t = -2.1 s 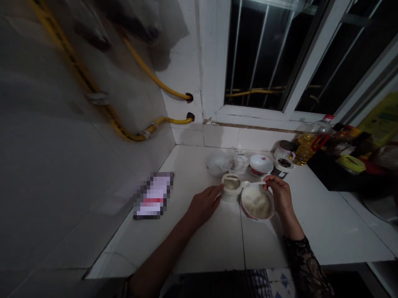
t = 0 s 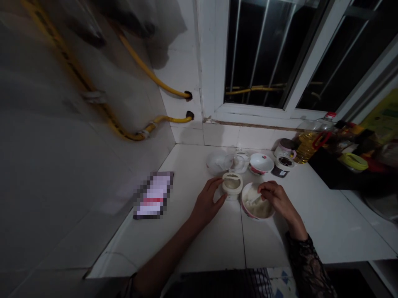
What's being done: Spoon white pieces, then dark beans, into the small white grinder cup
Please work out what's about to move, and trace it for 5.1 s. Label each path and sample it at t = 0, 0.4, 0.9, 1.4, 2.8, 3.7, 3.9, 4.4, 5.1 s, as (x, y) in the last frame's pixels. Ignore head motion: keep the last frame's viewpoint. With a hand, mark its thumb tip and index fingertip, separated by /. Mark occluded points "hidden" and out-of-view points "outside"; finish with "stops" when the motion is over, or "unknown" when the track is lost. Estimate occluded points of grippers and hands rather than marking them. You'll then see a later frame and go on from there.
small white plastic spoon: (256, 200) (261, 194) (263, 192) (262, 184) (258, 199) (262, 194) (262, 190) (243, 183) (259, 200)
right hand: (262, 192)/(258, 195) (269, 186)/(266, 188) (272, 186)/(268, 187) (273, 181)/(271, 182) (266, 188)/(263, 191) (271, 187)/(268, 188) (271, 185)/(269, 187) (254, 186)/(247, 186) (268, 193)/(263, 197)

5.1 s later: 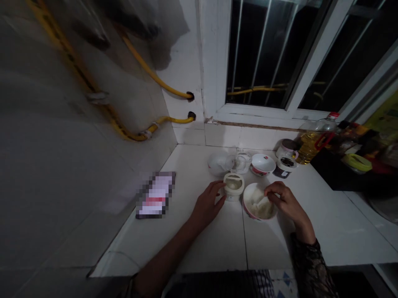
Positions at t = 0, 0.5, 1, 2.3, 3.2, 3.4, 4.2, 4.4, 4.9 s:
small white plastic spoon: (261, 201) (262, 198) (260, 198) (259, 181) (262, 196) (262, 197) (257, 182) (249, 178) (257, 180)
right hand: (269, 194)/(265, 198) (271, 191)/(268, 192) (269, 191)/(266, 193) (275, 182)/(270, 183) (271, 189)/(268, 192) (270, 191)/(268, 193) (269, 181)/(267, 180) (263, 178)/(258, 178) (273, 179)/(269, 180)

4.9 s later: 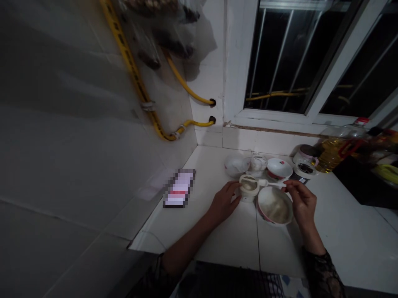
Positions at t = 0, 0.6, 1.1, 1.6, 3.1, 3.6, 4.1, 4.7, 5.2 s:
small white plastic spoon: (272, 184) (275, 205) (280, 200) (280, 189) (258, 187) (254, 185) (254, 188) (262, 186) (281, 206)
right hand: (289, 184)/(285, 184) (283, 198)/(279, 200) (291, 193)/(288, 194) (291, 188)/(289, 187) (274, 196)/(260, 192) (268, 189)/(255, 188) (271, 192)/(259, 191) (277, 187)/(272, 189) (296, 194)/(292, 196)

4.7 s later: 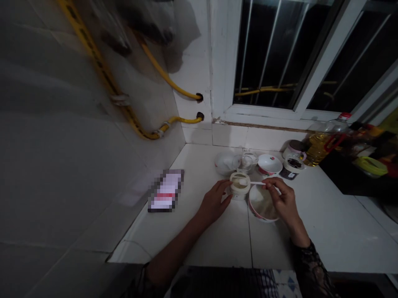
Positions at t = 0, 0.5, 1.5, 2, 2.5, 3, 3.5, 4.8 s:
small white plastic spoon: (252, 183) (271, 201) (272, 198) (273, 195) (264, 181) (259, 182) (267, 199) (281, 211)
red-patterned bowl of white pieces: (265, 204) (265, 204) (265, 204) (265, 204) (265, 204) (265, 202) (266, 202) (271, 212)
left hand: (228, 194)/(232, 184) (229, 195)/(233, 184) (230, 196)/(232, 185) (228, 196)/(232, 186) (244, 220)/(256, 206) (246, 219)/(257, 207) (253, 218)/(257, 208) (253, 220)/(254, 217)
right hand: (268, 184)/(263, 186) (286, 189)/(282, 191) (282, 188)/(280, 191) (284, 186)/(281, 189) (278, 177)/(275, 179) (275, 184)/(268, 185) (282, 199)/(270, 198) (299, 219)/(283, 211)

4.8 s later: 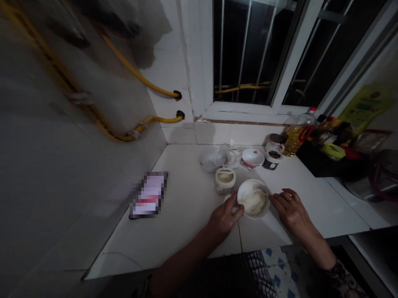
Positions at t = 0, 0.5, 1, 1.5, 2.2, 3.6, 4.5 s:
small white plastic spoon: (264, 197) (258, 192) (262, 192) (254, 200) (258, 207) (258, 191) (254, 185)
right hand: (279, 202)/(265, 197) (271, 198)/(258, 193) (271, 199)/(264, 195) (267, 205)/(255, 200) (275, 210)/(260, 206) (270, 183)/(263, 186) (262, 177)/(259, 179)

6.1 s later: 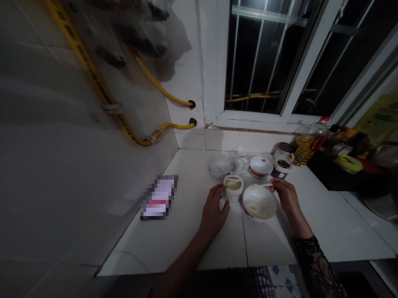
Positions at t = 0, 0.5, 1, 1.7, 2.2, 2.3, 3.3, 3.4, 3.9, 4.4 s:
small white plastic spoon: (264, 185) (242, 183) (258, 197) (262, 194) (263, 185) (260, 181) (257, 199) (258, 199) (260, 196) (264, 192)
right hand: (272, 182)/(270, 183) (255, 188)/(244, 188) (264, 189)/(260, 192) (270, 187)/(267, 189) (272, 180)/(269, 181) (270, 178)/(267, 179) (264, 191)/(259, 195) (266, 190)/(262, 192) (269, 187)/(266, 189) (272, 185)/(269, 187)

